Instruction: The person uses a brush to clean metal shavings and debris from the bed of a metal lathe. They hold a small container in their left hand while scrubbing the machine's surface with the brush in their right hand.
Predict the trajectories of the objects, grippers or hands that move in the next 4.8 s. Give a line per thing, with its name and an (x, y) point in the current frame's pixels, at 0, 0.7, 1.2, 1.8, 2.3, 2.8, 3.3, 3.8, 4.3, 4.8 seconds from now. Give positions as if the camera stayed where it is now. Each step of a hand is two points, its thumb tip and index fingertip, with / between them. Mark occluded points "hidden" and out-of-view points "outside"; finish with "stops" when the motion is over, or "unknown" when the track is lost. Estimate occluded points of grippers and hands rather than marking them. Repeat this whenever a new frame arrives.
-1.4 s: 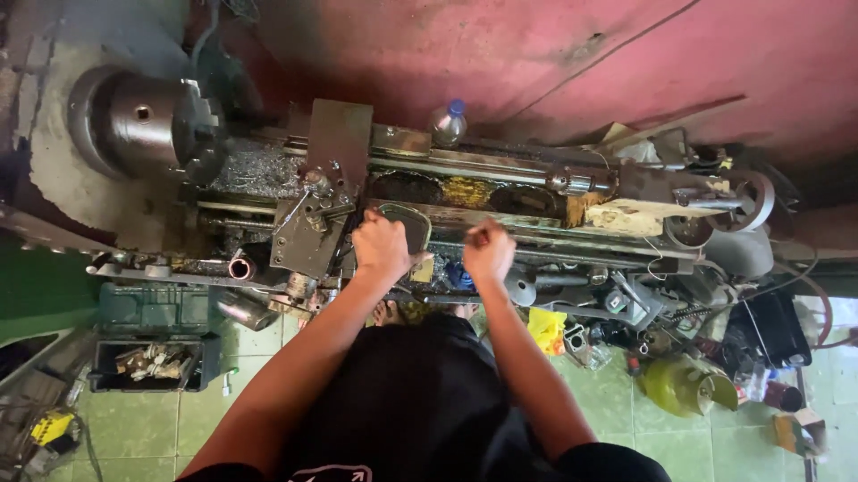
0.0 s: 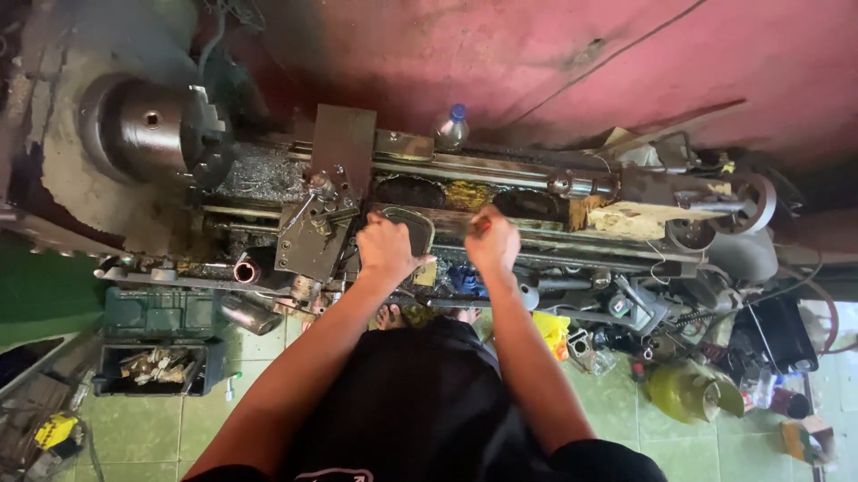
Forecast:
small brush with red-orange handle: (479, 225) (466, 223) (464, 228) (469, 228) (469, 233) (485, 237) (483, 238) (485, 235) (487, 243) (502, 244)
right hand: (474, 228)/(472, 226) (464, 228)/(461, 229) (458, 235)/(458, 229) (452, 224)/(457, 224) (462, 230)/(461, 230) (472, 231)/(476, 232) (471, 235)/(474, 235) (484, 229)/(483, 232) (483, 242)/(482, 244) (501, 245)/(497, 246)

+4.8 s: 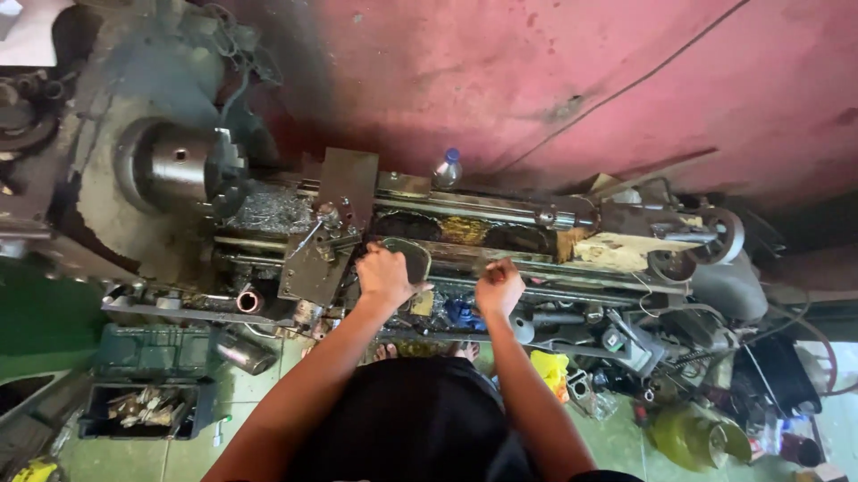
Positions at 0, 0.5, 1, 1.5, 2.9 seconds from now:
small brush with red-orange handle: (493, 270) (481, 267) (479, 261) (506, 260) (532, 275)
right hand: (492, 271)/(489, 272) (474, 266)/(476, 267) (472, 260)/(471, 262) (500, 259)/(500, 259) (532, 278)/(529, 277)

